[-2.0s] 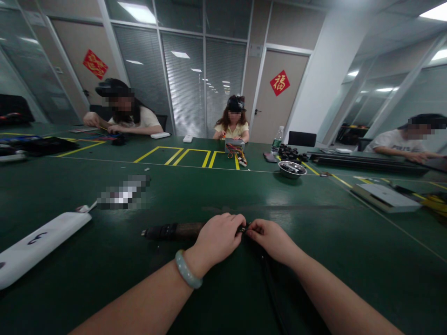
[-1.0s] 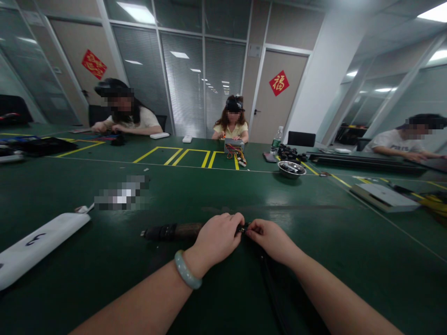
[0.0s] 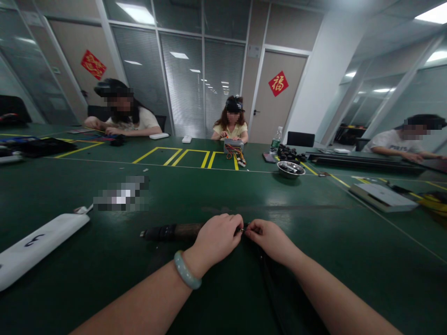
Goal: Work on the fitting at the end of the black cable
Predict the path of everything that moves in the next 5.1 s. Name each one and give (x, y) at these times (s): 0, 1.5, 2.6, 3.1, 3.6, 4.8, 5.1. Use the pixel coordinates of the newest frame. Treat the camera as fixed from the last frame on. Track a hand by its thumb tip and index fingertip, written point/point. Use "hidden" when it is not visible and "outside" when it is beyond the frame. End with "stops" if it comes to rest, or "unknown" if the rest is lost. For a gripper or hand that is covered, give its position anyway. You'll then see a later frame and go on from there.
black and brown cylindrical tool with black cable: (189, 231) (209, 228) hidden (368, 235) hidden (195, 219) (195, 219)
left hand: (240, 232)/(240, 230) (246, 236)/(257, 215) (246, 238)/(240, 216) (246, 239)/(241, 216) (245, 239)/(238, 206) (242, 233)/(248, 218) (240, 230)/(247, 219)
right hand: (248, 232)/(247, 235) (270, 226)/(271, 227) unknown

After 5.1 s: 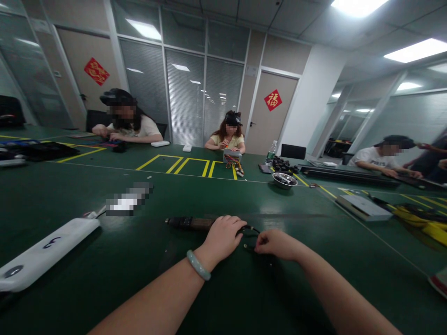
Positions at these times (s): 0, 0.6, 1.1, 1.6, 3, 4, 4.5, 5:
right hand: (259, 251)/(259, 252) (253, 229)/(255, 232) (251, 233)/(251, 234) (250, 235)/(250, 236) stops

